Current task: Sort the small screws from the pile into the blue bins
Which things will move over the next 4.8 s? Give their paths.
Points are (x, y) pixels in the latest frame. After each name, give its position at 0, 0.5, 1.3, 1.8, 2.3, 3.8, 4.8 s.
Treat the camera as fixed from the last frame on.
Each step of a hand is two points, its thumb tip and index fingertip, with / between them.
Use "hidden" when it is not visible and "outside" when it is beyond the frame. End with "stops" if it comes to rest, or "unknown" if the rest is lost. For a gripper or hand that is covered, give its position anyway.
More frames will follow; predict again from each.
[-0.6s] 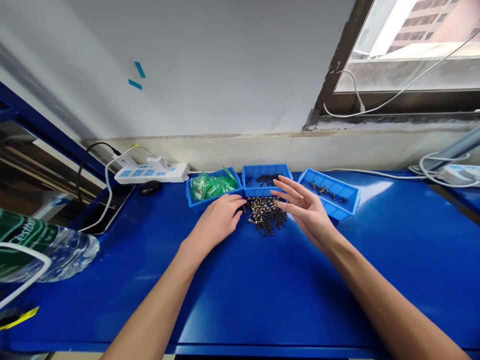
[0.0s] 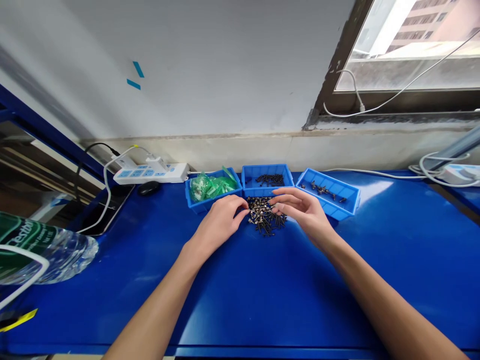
small black screw: (249, 209) (268, 210) hidden hidden hidden hidden hidden
small black screw: hidden hidden (253, 207) (268, 217) hidden hidden hidden
left hand: (247, 210)/(249, 212) (263, 207)/(266, 210) (251, 209)/(252, 210) (269, 214)/(253, 208) (255, 229)/(260, 229) (261, 208)/(261, 212) (258, 215)/(260, 224)
right hand: (275, 206)/(271, 194) (270, 212)/(271, 209) (281, 198)/(278, 194) (269, 219)/(268, 215) (316, 178)/(315, 174) (269, 216)/(266, 211) (274, 204)/(271, 195)

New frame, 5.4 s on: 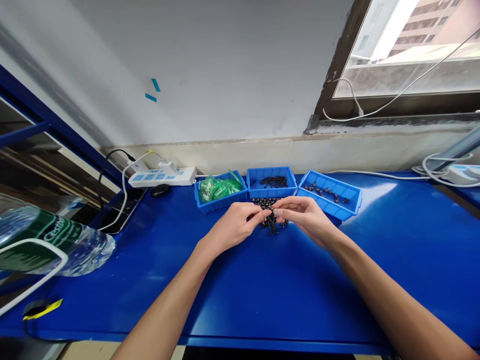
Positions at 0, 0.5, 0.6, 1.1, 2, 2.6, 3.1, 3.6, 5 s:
left hand: (270, 212)/(262, 229) (257, 225)/(257, 232) (258, 223)/(257, 230) (263, 216)/(262, 222) (257, 225)/(257, 230) (261, 223)/(266, 222) (260, 219)/(265, 222) (273, 211)/(252, 207) (267, 211)/(267, 210)
right hand: (273, 213)/(271, 210) (283, 197)/(288, 170) (283, 197)/(282, 176) (267, 222)/(270, 218) (281, 200)/(277, 190) (279, 203)/(275, 196) (279, 202)/(274, 197) (272, 214)/(270, 212) (272, 211)/(271, 206)

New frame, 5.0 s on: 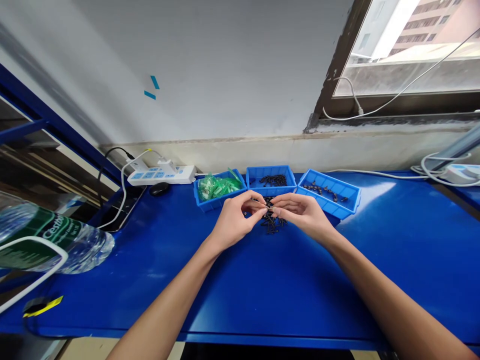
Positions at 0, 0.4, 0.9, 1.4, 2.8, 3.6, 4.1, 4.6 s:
left hand: (266, 210)/(266, 209) (269, 211)/(265, 211) (261, 225)/(263, 230) (263, 211)/(264, 213) (269, 239)/(272, 237) (262, 218)/(262, 221) (265, 222)/(265, 223) (260, 229)/(259, 234)
right hand: (271, 210)/(270, 205) (274, 212)/(272, 208) (324, 181)/(324, 173) (275, 208)/(273, 204) (287, 193)/(284, 180) (274, 208)/(273, 204) (272, 218)/(274, 216) (288, 194)/(289, 182)

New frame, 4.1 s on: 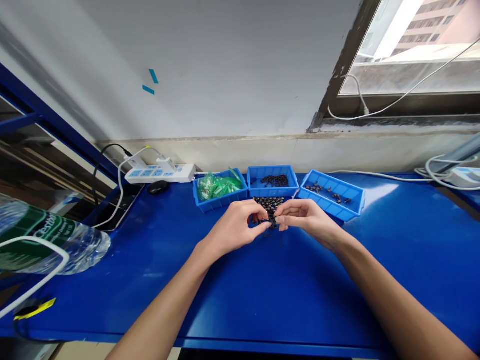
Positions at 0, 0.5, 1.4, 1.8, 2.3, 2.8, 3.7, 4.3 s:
left hand: (266, 224)/(266, 225) (260, 230)/(260, 236) (271, 228)/(267, 225) (269, 238)/(267, 243) (264, 218)/(266, 222) (254, 226)/(255, 229) (264, 221)/(266, 217) (258, 225)/(260, 229)
right hand: (274, 221)/(275, 218) (290, 195)/(291, 183) (281, 202)/(276, 199) (284, 199)/(279, 193) (271, 222)/(269, 219) (283, 203)/(277, 178) (271, 217)/(269, 215) (284, 202)/(281, 180)

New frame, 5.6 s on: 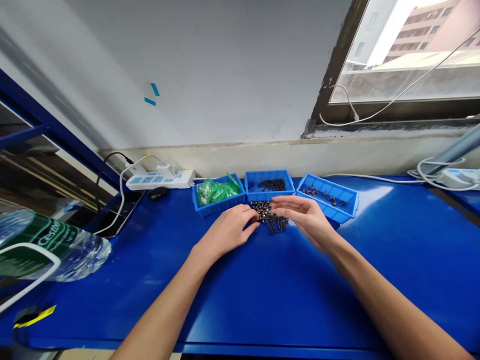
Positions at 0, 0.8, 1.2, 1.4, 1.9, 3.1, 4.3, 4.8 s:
small black screw: hidden hidden hidden hidden hidden hidden (264, 214) (274, 211)
left hand: (257, 225)/(259, 224) (258, 221)/(261, 218) (260, 230)/(263, 226) (259, 231)/(264, 231) (260, 223)/(267, 224) (263, 220)/(264, 217) (260, 216)/(264, 205) (265, 219)/(264, 220)
right hand: (276, 212)/(271, 201) (266, 226)/(261, 221) (271, 213)/(268, 212) (280, 204)/(279, 182) (280, 204)/(278, 187) (270, 220)/(269, 218) (273, 214)/(270, 207) (275, 211)/(274, 210)

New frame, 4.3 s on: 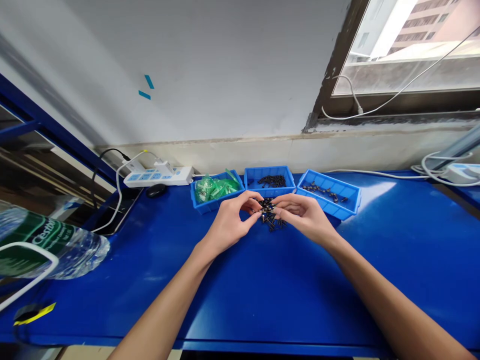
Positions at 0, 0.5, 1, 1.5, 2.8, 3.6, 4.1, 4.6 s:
small black screw: (263, 211) (274, 208) hidden hidden hidden hidden hidden hidden
left hand: (260, 213)/(264, 202) (265, 216)/(264, 217) (260, 224)/(261, 227) (254, 216)/(260, 217) (258, 221)/(259, 225) (256, 210)/(259, 214) (259, 205)/(260, 209) (249, 215)/(254, 210)
right hand: (272, 211)/(270, 204) (275, 208)/(274, 207) (305, 185)/(300, 181) (286, 197)/(282, 195) (282, 202)/(279, 202) (277, 209)/(271, 202) (266, 209)/(265, 205) (282, 199)/(278, 198)

